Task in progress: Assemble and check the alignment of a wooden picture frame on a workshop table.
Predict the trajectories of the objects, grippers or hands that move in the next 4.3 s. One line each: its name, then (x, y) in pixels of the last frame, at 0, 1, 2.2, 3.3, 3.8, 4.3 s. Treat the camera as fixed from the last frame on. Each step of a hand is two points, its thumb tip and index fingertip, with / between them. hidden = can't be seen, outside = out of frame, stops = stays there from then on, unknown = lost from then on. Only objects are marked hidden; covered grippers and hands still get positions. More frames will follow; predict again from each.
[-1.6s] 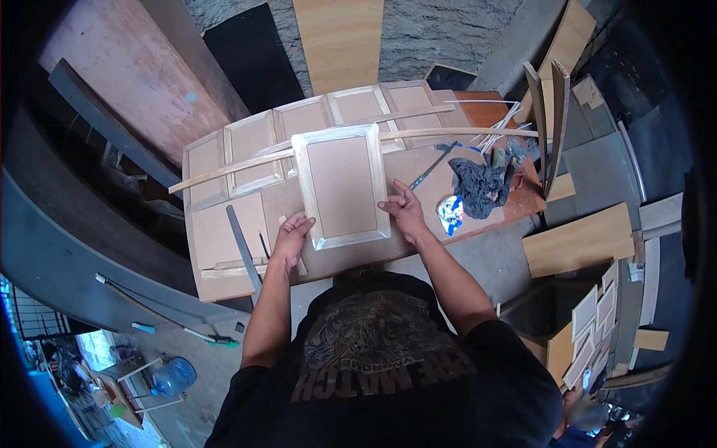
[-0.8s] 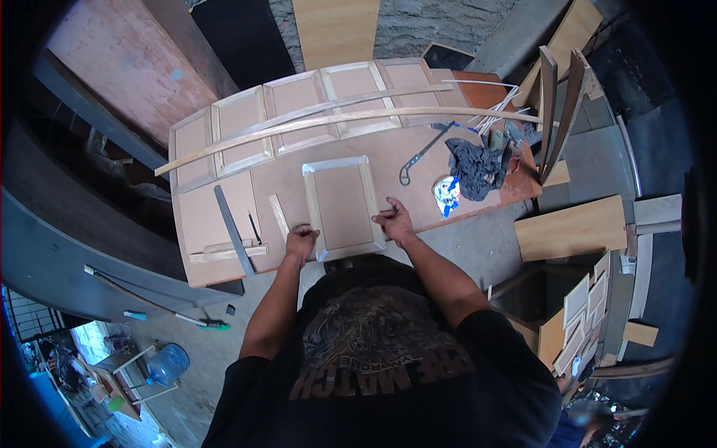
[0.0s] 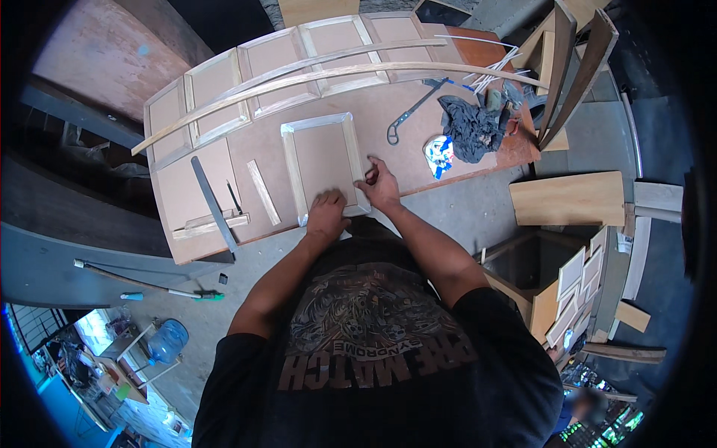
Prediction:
left hand: (346, 221)/(344, 200) (342, 207)/(342, 189) (338, 204)/(344, 193) (325, 189)/(318, 172) (293, 190)/(283, 180) (296, 185)/(284, 172)
right hand: (357, 183)/(370, 158) (354, 177)/(366, 150) (354, 175)/(363, 147) (365, 173)/(375, 150) (357, 174)/(367, 150) (347, 165)/(360, 140)

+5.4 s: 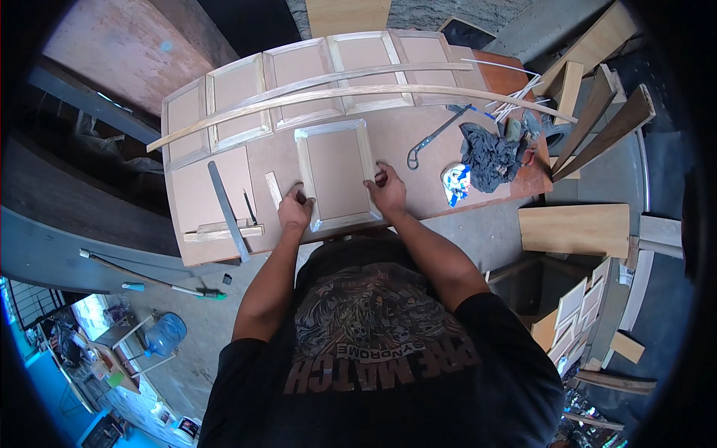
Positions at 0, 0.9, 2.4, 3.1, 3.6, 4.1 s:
left hand: (313, 200)/(303, 187) (348, 213)/(342, 193) (351, 223)/(355, 212) (348, 216)/(345, 200) (354, 219)/(360, 212) (354, 219)/(360, 211)
right hand: (366, 183)/(379, 164) (367, 183)/(380, 164) (366, 184)/(379, 165) (380, 181)/(394, 168) (365, 193)/(380, 168) (366, 193)/(382, 168)

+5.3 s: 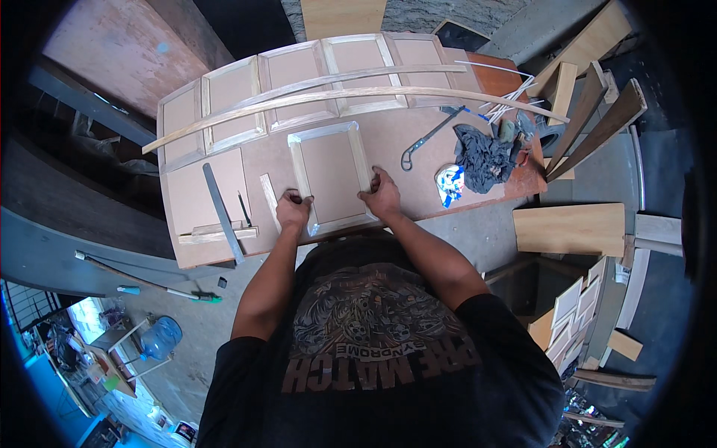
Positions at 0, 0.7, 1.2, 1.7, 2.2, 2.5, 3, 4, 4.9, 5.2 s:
wooden picture frame with backing board: (333, 177) (331, 153) (326, 150) (313, 105) (303, 37) (321, 108) (333, 181) stops
left hand: (311, 197)/(299, 196) (299, 182)/(293, 174) (291, 181)/(285, 172) (263, 148)/(258, 134) (239, 96)/(234, 79) (274, 145)/(270, 133) (308, 202)/(304, 200) (303, 217)/(300, 207) (302, 216)/(301, 209) (292, 229)/(287, 219)
right hand: (360, 196)/(376, 170) (371, 181)/(387, 144) (369, 175)/(389, 136) (368, 139)/(393, 95) (375, 76)/(404, 31) (369, 135)/(392, 99) (363, 195)/(383, 164) (378, 202)/(384, 178) (378, 200)/(386, 177) (393, 209)/(402, 193)

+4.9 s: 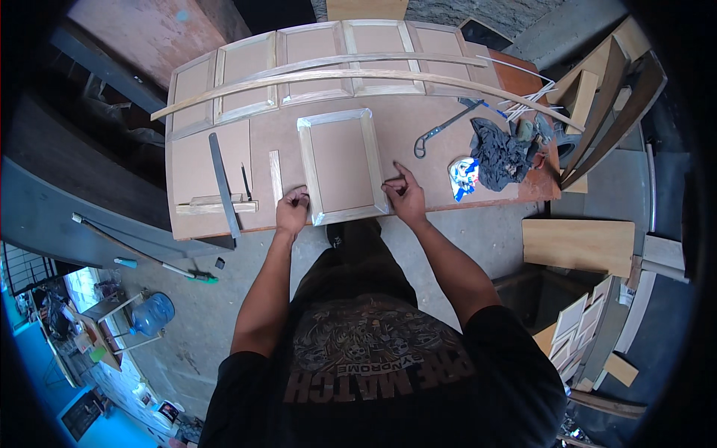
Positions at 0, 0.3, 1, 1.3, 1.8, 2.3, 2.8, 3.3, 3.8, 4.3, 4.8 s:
left hand: (306, 196)/(306, 189) (294, 208)/(290, 197) (269, 274)/(249, 275) (282, 248)/(260, 232) (348, 238)/(352, 218) (355, 235)/(359, 217) (355, 236)/(359, 218) (355, 238)/(359, 217) (343, 232)/(341, 214) (324, 229)/(318, 214) (273, 242)/(263, 232)
right hand: (386, 186)/(397, 163) (401, 196)/(412, 181) (408, 198)/(417, 184) (398, 203)/(407, 183) (395, 234)/(390, 206) (388, 233)/(381, 205) (386, 231)/(378, 204) (388, 230)/(380, 206) (444, 195)/(479, 183) (442, 177)/(475, 165) (474, 161)/(464, 156)

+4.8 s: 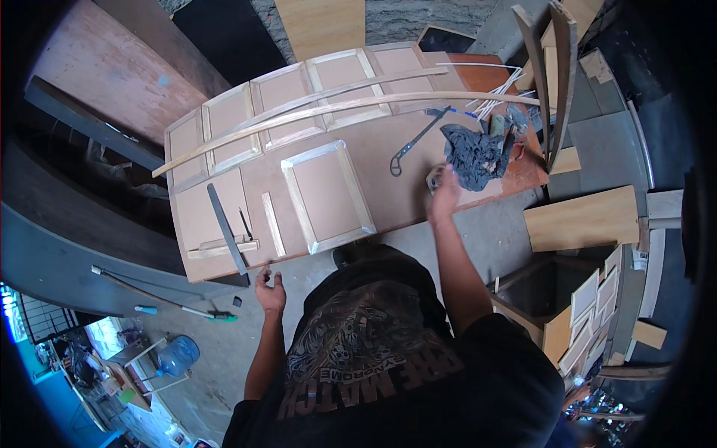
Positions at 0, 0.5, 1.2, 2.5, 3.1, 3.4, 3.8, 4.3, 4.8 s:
blue and white plastic packet: (436, 179) (436, 179) (436, 179) (427, 165) stops
small dark gray sandpaper piece: hidden hidden hidden hidden hidden hidden hidden (463, 144) (465, 165)
left hand: (278, 274)/(268, 266) (273, 283)/(266, 278) (273, 283)/(268, 278) (292, 302)/(289, 298) (287, 284)/(285, 288) (307, 279)/(303, 276) (331, 276)/(324, 274) (420, 188)/(404, 173) (462, 192)/(453, 154)
right hand: (449, 167)/(439, 164) (466, 173)/(476, 173) (472, 174)/(475, 185) (435, 171)/(459, 171) (489, 201)/(491, 205) (485, 152)/(490, 151) (480, 119)/(487, 118) (469, 141)/(468, 127) (472, 163)/(477, 143)

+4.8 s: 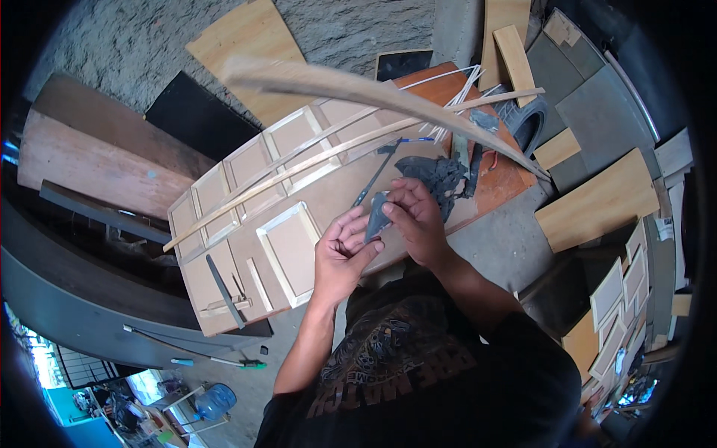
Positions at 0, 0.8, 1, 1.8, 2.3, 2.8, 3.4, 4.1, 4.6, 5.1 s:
wooden picture frame with backing board: (292, 253) (292, 253) (292, 253) (314, 248) (313, 249) (308, 250) stops
small dark gray sandpaper piece: (378, 216) (343, 292) (360, 277) (372, 278) (366, 272) (351, 276) (350, 278) (352, 279) (357, 284) (453, 226)
left hand: (377, 245)/(363, 209) (319, 287)/(331, 277) (291, 273)/(310, 274) (329, 282)/(335, 283) (324, 285)/(330, 286) stops
right hand: (385, 212)/(390, 188) (335, 296)/(333, 279) (349, 281)/(352, 265) (367, 276)/(372, 267) (358, 274)/(360, 270) (345, 278)/(347, 272) (344, 280)/(346, 274) (346, 282)/(347, 278) (350, 287)/(350, 284) (443, 219)/(447, 215)

